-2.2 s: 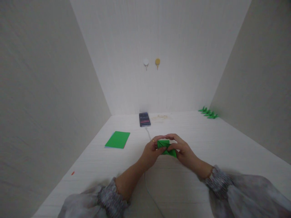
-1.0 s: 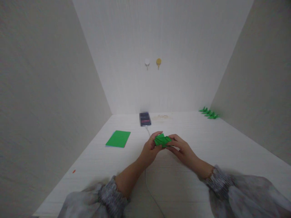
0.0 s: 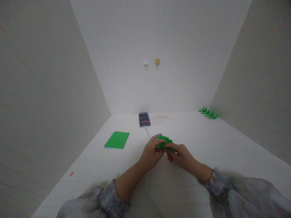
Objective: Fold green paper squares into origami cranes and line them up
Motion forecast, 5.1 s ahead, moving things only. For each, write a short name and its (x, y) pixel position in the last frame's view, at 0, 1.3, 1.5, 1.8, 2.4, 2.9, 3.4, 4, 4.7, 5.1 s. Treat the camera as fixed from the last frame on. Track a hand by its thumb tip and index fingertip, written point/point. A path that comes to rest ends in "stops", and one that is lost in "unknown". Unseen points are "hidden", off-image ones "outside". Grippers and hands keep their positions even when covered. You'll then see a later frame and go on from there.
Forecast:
folded green origami paper: (165, 143) (163, 139) (163, 139) (163, 140) (162, 147) (163, 147) (162, 147) (162, 148) stops
left hand: (164, 150)/(167, 142) (163, 144)/(163, 140) (163, 144)/(163, 142) (162, 145)/(162, 142) (165, 150)/(166, 145) (166, 149)/(165, 144) (164, 149)/(164, 145) (166, 150)/(165, 144) (166, 151)/(166, 145) (163, 152)/(163, 147)
right hand: (165, 150)/(163, 150) (169, 146)/(168, 146) (168, 147)/(166, 144) (170, 147)/(167, 147) (169, 149)/(168, 149) (168, 146)/(169, 139) (169, 143)/(167, 145) (169, 143)/(168, 145) (171, 143)/(170, 147) (174, 138)/(173, 143)

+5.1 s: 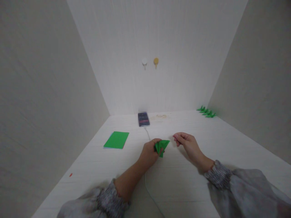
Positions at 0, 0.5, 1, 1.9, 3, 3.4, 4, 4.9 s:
folded green origami paper: (161, 147) (162, 146) (163, 144) (164, 145) (166, 146) (168, 149) (166, 148) (165, 145)
right hand: (175, 134)/(173, 139) (169, 140)/(170, 146) (171, 137)/(173, 145) (169, 142)/(172, 149) (169, 145)/(171, 146) (171, 145)/(167, 143) (170, 144)/(165, 143) (170, 144)/(167, 141)

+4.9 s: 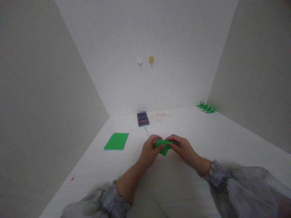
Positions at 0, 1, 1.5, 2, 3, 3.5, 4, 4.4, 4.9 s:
right hand: (168, 144)/(165, 142) (169, 141)/(165, 141) (166, 143)/(166, 145) (168, 143)/(167, 148) (168, 140)/(167, 145) (169, 138)/(169, 144) (171, 136)/(170, 141) (169, 139)/(170, 144) (166, 143)/(168, 146)

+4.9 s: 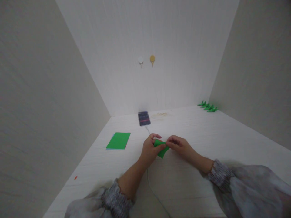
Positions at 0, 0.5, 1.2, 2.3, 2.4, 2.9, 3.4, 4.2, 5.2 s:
folded green origami paper: (162, 148) (163, 150) (163, 148) (160, 149) (162, 150) (164, 147) (165, 146) (165, 145) (166, 143)
left hand: (166, 145)/(160, 139) (164, 142)/(161, 139) (166, 147)/(159, 137) (163, 148)/(155, 139) (165, 149)/(158, 140) (162, 146)/(157, 139) (159, 144)/(155, 137) (159, 143)/(155, 136) (163, 143)/(161, 139)
right hand: (168, 142)/(169, 145) (167, 143)/(170, 148) (168, 141)/(174, 148) (174, 135)/(178, 142) (168, 140)/(173, 146) (168, 143)/(173, 147) (170, 141)/(174, 146) (170, 141)/(175, 146) (169, 144)/(169, 146)

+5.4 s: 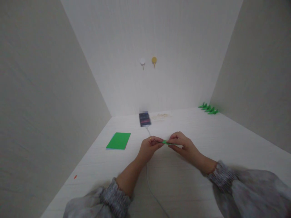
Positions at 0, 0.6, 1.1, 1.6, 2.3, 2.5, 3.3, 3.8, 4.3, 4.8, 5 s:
left hand: (164, 144)/(163, 142) (164, 145)/(162, 138) (165, 147)/(163, 138) (167, 150)/(164, 138) (169, 150)/(164, 138) (169, 149)/(164, 138) (168, 148)/(163, 138) (169, 148)/(163, 139) (167, 146)/(161, 137) (168, 148)/(161, 139) (168, 149)/(161, 139)
right hand: (171, 145)/(166, 144) (172, 147)/(168, 149) (170, 147)/(170, 146) (170, 144)/(173, 145) (170, 143)/(173, 146) (171, 142)/(173, 146) (171, 141)/(174, 144) (170, 142)/(172, 142) (173, 136)/(174, 135) (167, 145)/(169, 149) (167, 146)/(170, 151)

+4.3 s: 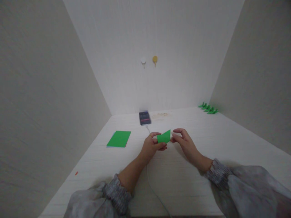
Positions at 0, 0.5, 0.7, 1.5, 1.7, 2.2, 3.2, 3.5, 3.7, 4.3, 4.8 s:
left hand: (167, 143)/(161, 135) (168, 146)/(161, 137) (168, 146)/(161, 137) (168, 148)/(160, 139) (168, 149)/(160, 140) (165, 151)/(160, 140) (164, 145)/(158, 139) (163, 143)/(157, 138) (163, 142)/(156, 138) (164, 143)/(157, 137) (164, 146)/(158, 137)
right hand: (173, 134)/(173, 133) (166, 143)/(169, 147) (167, 143)/(169, 148) (166, 148)/(169, 151) (167, 148)/(169, 150) (169, 146)/(170, 150) (169, 142)/(172, 147) stops

